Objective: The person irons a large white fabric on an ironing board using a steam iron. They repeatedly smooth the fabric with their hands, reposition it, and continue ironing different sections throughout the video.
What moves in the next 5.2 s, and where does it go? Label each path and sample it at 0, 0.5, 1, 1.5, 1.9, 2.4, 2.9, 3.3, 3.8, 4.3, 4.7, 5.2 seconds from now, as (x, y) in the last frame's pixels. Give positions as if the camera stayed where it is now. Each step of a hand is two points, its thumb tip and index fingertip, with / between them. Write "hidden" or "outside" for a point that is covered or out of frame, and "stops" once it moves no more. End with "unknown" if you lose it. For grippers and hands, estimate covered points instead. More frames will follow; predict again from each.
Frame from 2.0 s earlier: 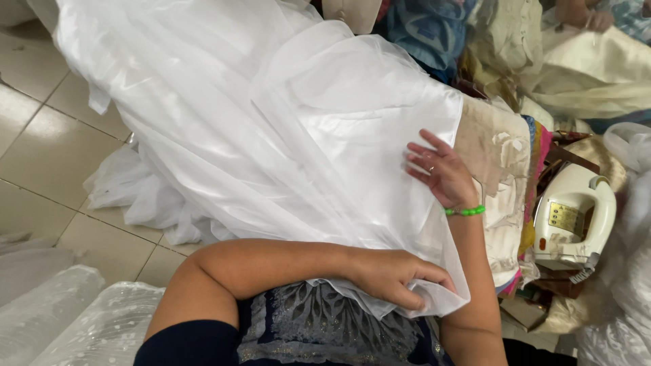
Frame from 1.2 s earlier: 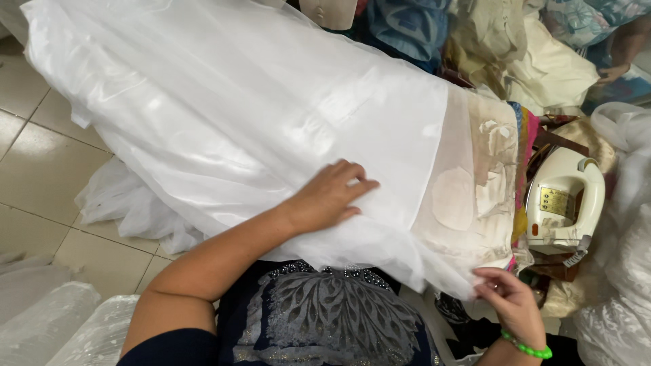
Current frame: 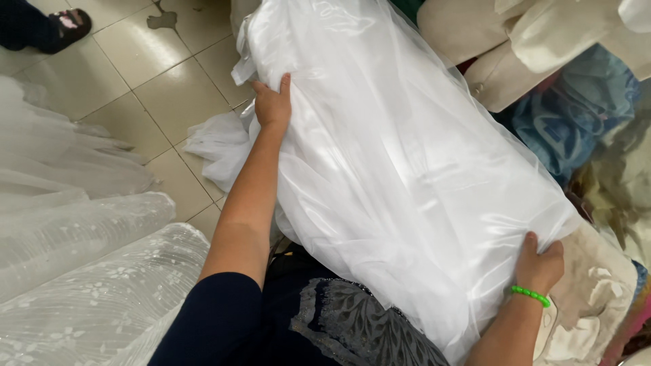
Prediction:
large white satin and tulle dress: (397, 173) (399, 174) (402, 173) (405, 171) (407, 169) (407, 168) (394, 175) (386, 179) (403, 163) (388, 156) (386, 151) (383, 155)
left hand: (287, 77)/(268, 90) (268, 91)/(265, 102) (282, 88)/(278, 103) (271, 100)/(268, 100) (266, 98)/(271, 94) (276, 88)/(282, 94) (262, 96)/(267, 96) (255, 119)/(246, 114) outside/(468, 325) (480, 357)/(462, 306) (470, 341)/(445, 321) outside/(449, 356)
right hand: (535, 237)/(542, 254) (535, 273)/(533, 292) (523, 285)/(523, 304) (523, 284)/(527, 303) (524, 282)/(527, 302) (526, 281)/(527, 300) (536, 290)/(532, 307) (526, 333)/(518, 345) (525, 325)/(528, 318) (499, 302)/(503, 300) (501, 274)/(497, 270) (562, 177)/(560, 195)

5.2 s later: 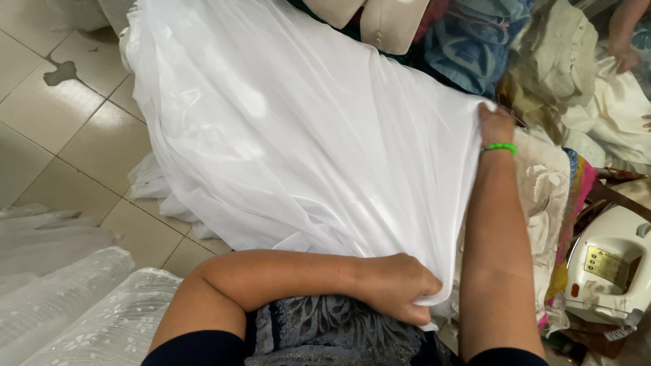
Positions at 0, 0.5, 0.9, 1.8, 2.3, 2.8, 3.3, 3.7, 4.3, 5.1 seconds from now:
large white satin and tulle dress: (300, 137) (321, 139) (306, 140) (310, 144) (309, 146) (305, 142) (298, 131) stops
cream electric iron: (612, 264) (612, 264) (612, 264) (612, 264) (612, 264) (612, 264) (612, 260) (613, 260) (614, 263) (482, 249)
left hand: (427, 321)/(413, 304) (445, 312)/(453, 283) (421, 295)/(436, 272) (412, 314)/(413, 312) (418, 315)/(409, 308) (374, 271)/(392, 261) (373, 267)/(392, 262) (373, 268)/(392, 264) (372, 269)/(391, 265) (382, 268)/(388, 266)
right hand: (477, 99)/(483, 116) outside (537, 148)/(535, 140) (591, 143)/(604, 134) (447, 177)/(458, 154) (503, 220)/(527, 205) (626, 260)/outside (626, 266)/outside (626, 266)/outside (506, 268)/(521, 258)

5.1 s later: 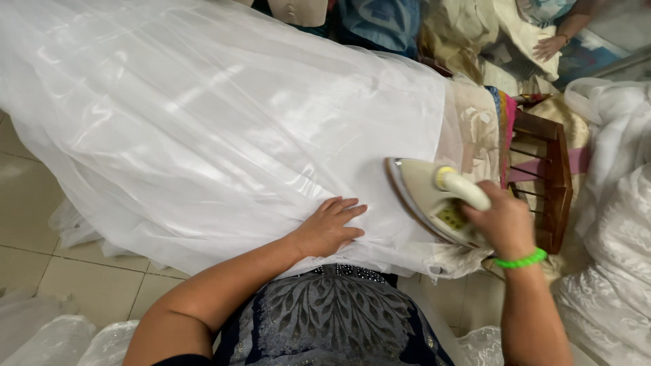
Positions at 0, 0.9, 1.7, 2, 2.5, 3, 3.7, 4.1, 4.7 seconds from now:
large white satin and tulle dress: (229, 137) (224, 138) (216, 138) (217, 137) (207, 130) (204, 128) (219, 139) (223, 143) (226, 144)
cream electric iron: (439, 201) (386, 201) (386, 108) (353, 169) (302, 83) (210, 42) (329, 73) (417, 100) (387, 219)
left hand: (355, 245)/(360, 241) (313, 199)/(320, 187) (313, 199)/(313, 192) (312, 198)/(311, 197) (310, 196)/(306, 197) (309, 195)/(307, 192) (309, 194)/(310, 193) (311, 198)/(311, 196) (311, 202)/(311, 193)
right hand: (463, 211)/(472, 198) (413, 219)/(417, 197) (408, 106)/(417, 85) (381, 174)/(384, 159) (328, 78)/(332, 61) (235, 29)/(235, 20) (353, 64)/(358, 52) (433, 92)/(448, 82) (418, 238)/(420, 221)

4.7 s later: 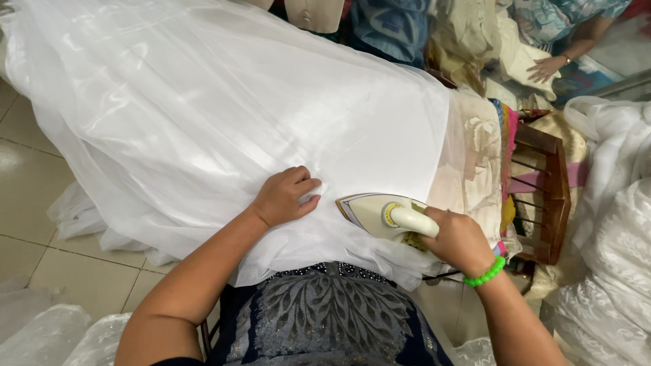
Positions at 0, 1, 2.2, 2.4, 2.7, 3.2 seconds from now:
large white satin and tulle dress: (239, 137) (240, 143) (228, 135) (227, 134) (222, 133) (216, 132)
cream electric iron: (392, 220) (353, 188) (289, 133) (288, 122) (238, 50) (172, 17)
left hand: (318, 200)/(319, 190) (303, 233)/(313, 221) (307, 222)/(314, 220) (308, 222)/(314, 220) (303, 221)/(312, 224) (291, 222)/(297, 234)
right hand: (422, 240)/(424, 224) (385, 199)/(384, 179) (314, 130)/(313, 113) (311, 115)/(313, 99) (257, 33)/(262, 21) outside

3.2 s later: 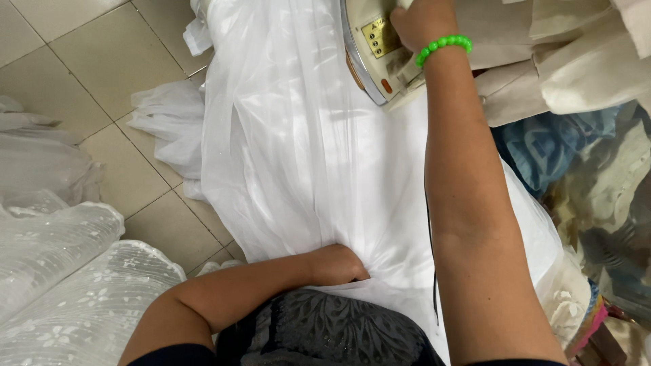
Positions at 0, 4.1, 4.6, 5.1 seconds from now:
large white satin and tulle dress: (341, 158) (383, 209) stops
cream electric iron: (384, 46) (408, 306) (552, 276) (456, 313)
right hand: (400, 16)/(411, 24) (424, 336)/(422, 310) (573, 281)/(594, 282) (475, 345)/(485, 337)

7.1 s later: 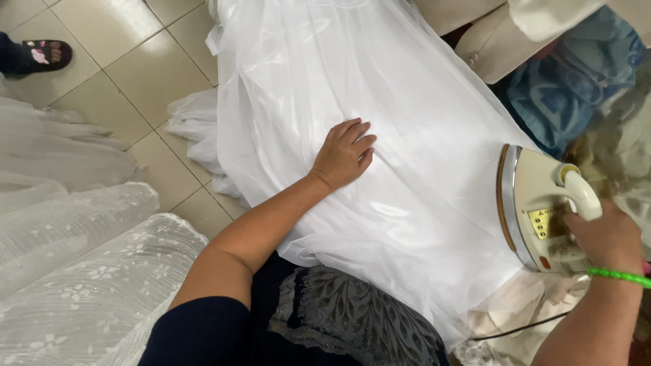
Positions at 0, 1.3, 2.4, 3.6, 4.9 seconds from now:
cream electric iron: (547, 210) (451, 88) (446, 276) (439, 191) (553, 254)
left hand: (369, 153)/(374, 145) (367, 149)/(371, 148) (369, 151)/(374, 144) (385, 136)/(394, 99) (427, 156)/(430, 125)
right hand: (570, 222)/(588, 219) (473, 85)/(481, 81) (470, 303)/(470, 284) (458, 207)/(461, 185) (582, 273)/(589, 269)

